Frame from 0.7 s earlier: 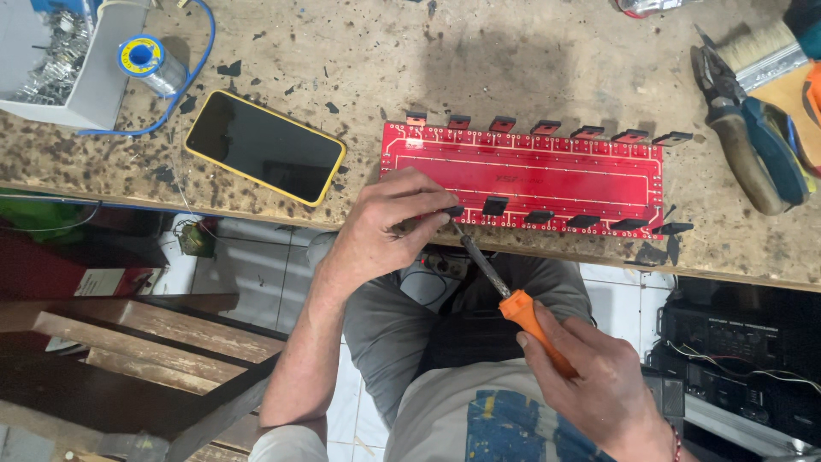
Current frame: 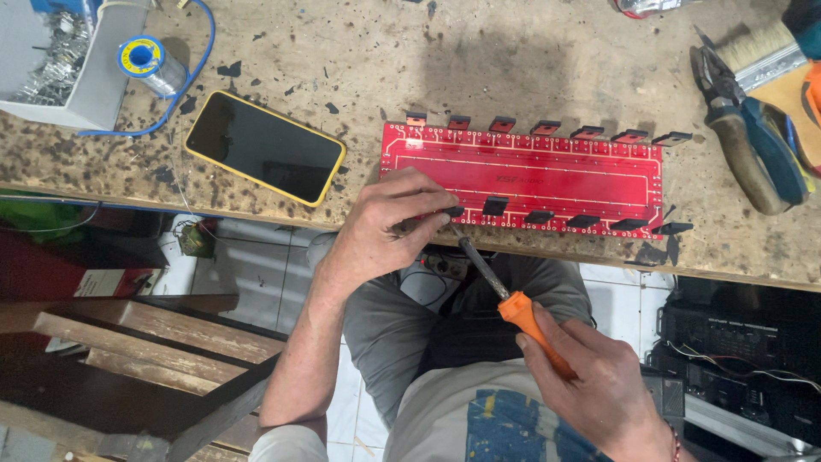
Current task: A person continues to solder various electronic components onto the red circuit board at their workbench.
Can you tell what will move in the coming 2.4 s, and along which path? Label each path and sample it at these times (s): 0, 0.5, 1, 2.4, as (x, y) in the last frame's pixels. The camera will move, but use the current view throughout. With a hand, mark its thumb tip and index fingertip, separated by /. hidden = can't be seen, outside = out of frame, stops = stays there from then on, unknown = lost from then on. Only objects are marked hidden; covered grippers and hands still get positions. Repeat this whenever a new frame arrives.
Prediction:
orange-handled soldering iron: (516, 307) (516, 307) (517, 306) (542, 327)
right hand: (525, 340)/(529, 311) (528, 340)/(530, 308) (524, 339)/(531, 307) (554, 364)/(563, 337)

